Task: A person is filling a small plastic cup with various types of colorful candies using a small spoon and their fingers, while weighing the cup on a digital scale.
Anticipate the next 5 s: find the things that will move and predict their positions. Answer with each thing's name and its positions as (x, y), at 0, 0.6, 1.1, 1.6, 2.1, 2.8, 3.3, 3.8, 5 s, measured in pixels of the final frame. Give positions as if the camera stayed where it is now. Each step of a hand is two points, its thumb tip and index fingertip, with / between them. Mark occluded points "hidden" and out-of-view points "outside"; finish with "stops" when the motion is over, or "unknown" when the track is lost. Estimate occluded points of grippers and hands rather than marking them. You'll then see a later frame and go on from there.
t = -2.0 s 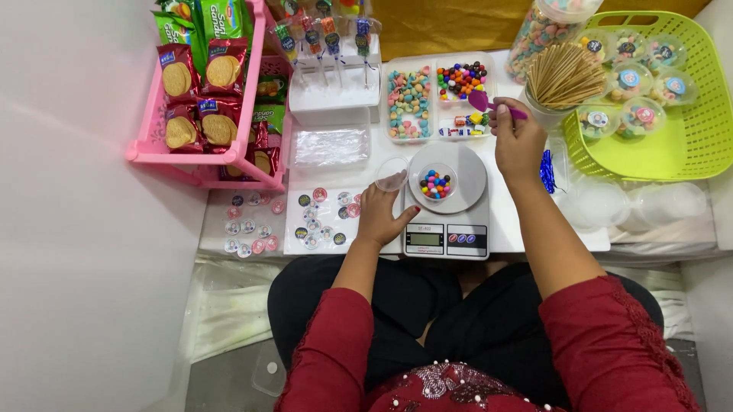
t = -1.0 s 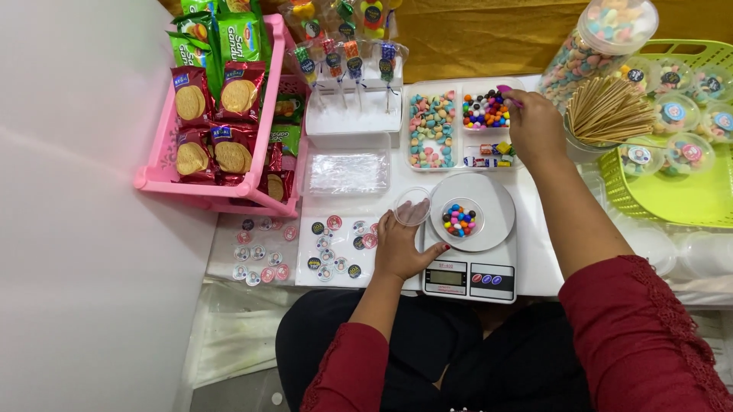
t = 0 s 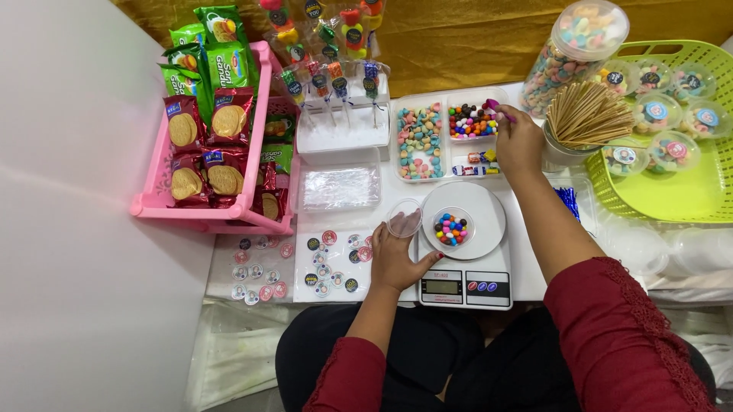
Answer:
purple plastic spoon: (498, 110) (506, 117) (503, 119) (500, 120) (511, 166) (503, 227) (522, 166) (491, 125) (483, 122)
right hand: (503, 113)/(498, 108) (522, 121)/(516, 113) (520, 123)/(514, 113) (520, 128)/(512, 119) (538, 170)/(525, 163) (524, 221)/(510, 223) (543, 163)/(527, 161) (498, 124)/(492, 121) (496, 118)/(484, 116)

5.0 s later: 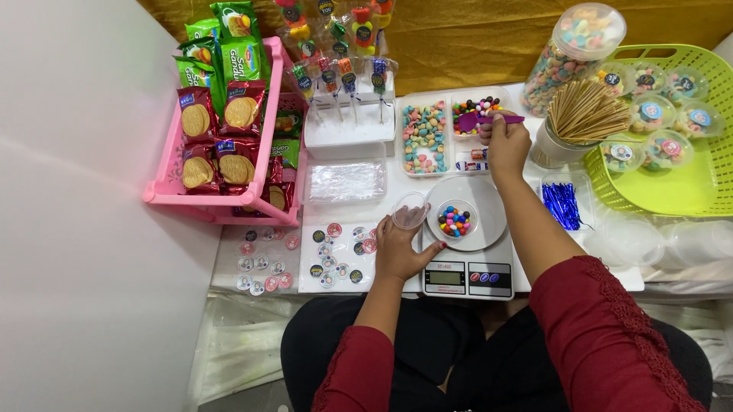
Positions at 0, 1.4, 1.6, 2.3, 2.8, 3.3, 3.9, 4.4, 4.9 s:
purple plastic spoon: (487, 120) (511, 141) (518, 159) (517, 184) (514, 119) (481, 114) (480, 112) (479, 107) (491, 119)
right hand: (499, 116)/(488, 114) (534, 143)/(524, 138) (544, 157)/(533, 154) (532, 181)/(519, 184) (520, 113)/(514, 116) (489, 112)/(481, 111) (488, 108)/(481, 109) (487, 100)/(477, 107) (508, 120)/(498, 115)

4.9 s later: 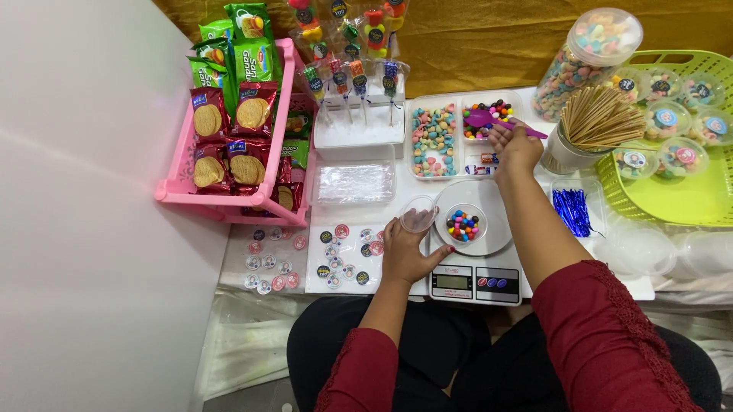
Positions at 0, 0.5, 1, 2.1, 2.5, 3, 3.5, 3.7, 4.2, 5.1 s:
purple plastic spoon: (502, 124) (512, 130) (528, 197) (537, 137) (518, 129) (491, 122) (494, 126) (505, 115) (506, 129) (523, 147)
right hand: (519, 125)/(508, 119) (539, 135)/(527, 129) (558, 195)/(543, 192) (551, 133)/(539, 133) (518, 126)/(510, 124) (490, 127)/(485, 121) (500, 126)/(493, 123) (510, 111)/(505, 112) (523, 124)/(510, 127) (550, 150)/(537, 144)

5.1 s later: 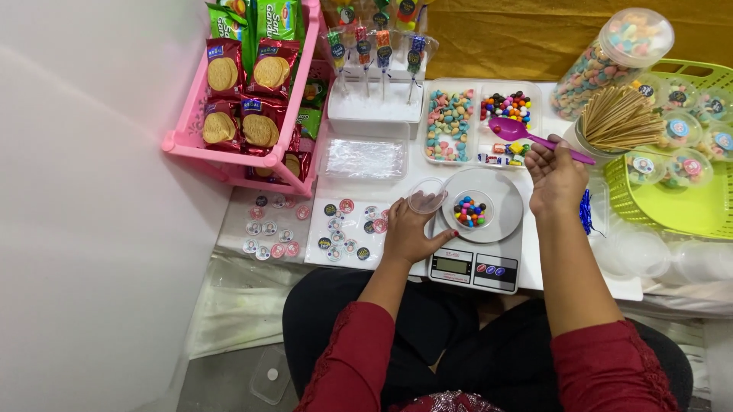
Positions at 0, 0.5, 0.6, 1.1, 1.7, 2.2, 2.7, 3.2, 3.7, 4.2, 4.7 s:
purple plastic spoon: (537, 140) (532, 199) (531, 207) (526, 220) (535, 214) (537, 120) (539, 104) (532, 112) (516, 110) (511, 107) (507, 104)
right hand: (563, 145)/(551, 138) (559, 199)/(546, 195) (556, 208)/(544, 203) (551, 221)/(540, 216) (555, 216)/(542, 213) (546, 118)/(536, 114) (545, 103)/(537, 102) (534, 114)/(529, 109) (526, 108)/(518, 107) (522, 104)/(514, 104) (519, 102)/(513, 101)

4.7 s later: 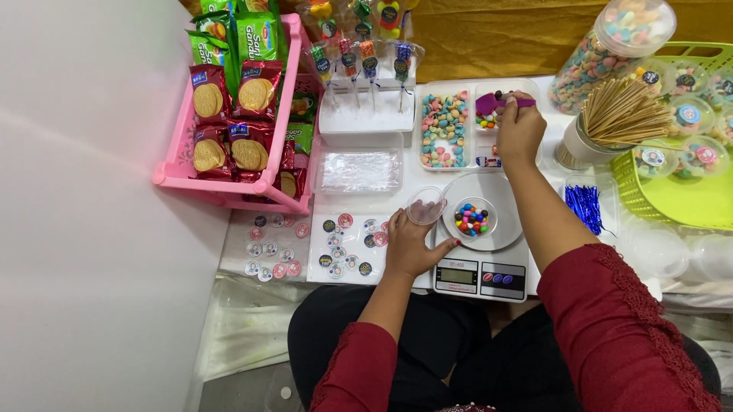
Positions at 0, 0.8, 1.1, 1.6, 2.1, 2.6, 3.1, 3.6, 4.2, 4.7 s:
purple plastic spoon: (503, 103) (497, 100) (508, 106) (518, 113) (553, 158) (538, 218) (502, 226) (539, 116) (501, 115) (507, 108)
right hand: (515, 100)/(509, 99) (506, 96)/(501, 95) (519, 104)/(512, 98) (537, 116)/(528, 109) (580, 162)/(570, 156) (558, 219)/(545, 216) (519, 223)/(507, 224) (542, 110)/(541, 111) (509, 112)/(506, 111) (517, 103)/(510, 103)

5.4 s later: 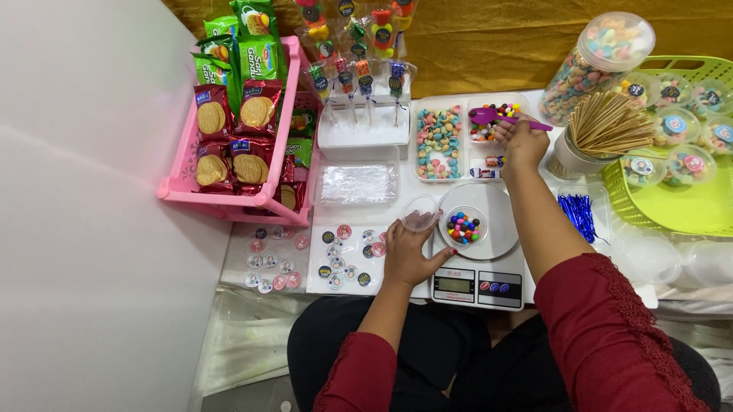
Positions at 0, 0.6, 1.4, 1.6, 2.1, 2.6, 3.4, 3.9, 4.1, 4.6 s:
purple plastic spoon: (507, 119) (524, 143) (517, 231) (512, 237) (540, 140) (508, 114) (496, 113) (492, 108) (491, 107) (507, 112)
right hand: (522, 119)/(514, 113) (545, 143)/(536, 140) (531, 228)/(518, 230) (523, 234)/(508, 236) (549, 136)/(540, 136) (512, 111)/(508, 111) (505, 107)/(498, 109) (493, 108)/(492, 106) (495, 104)/(493, 104) (514, 112)/(506, 110)

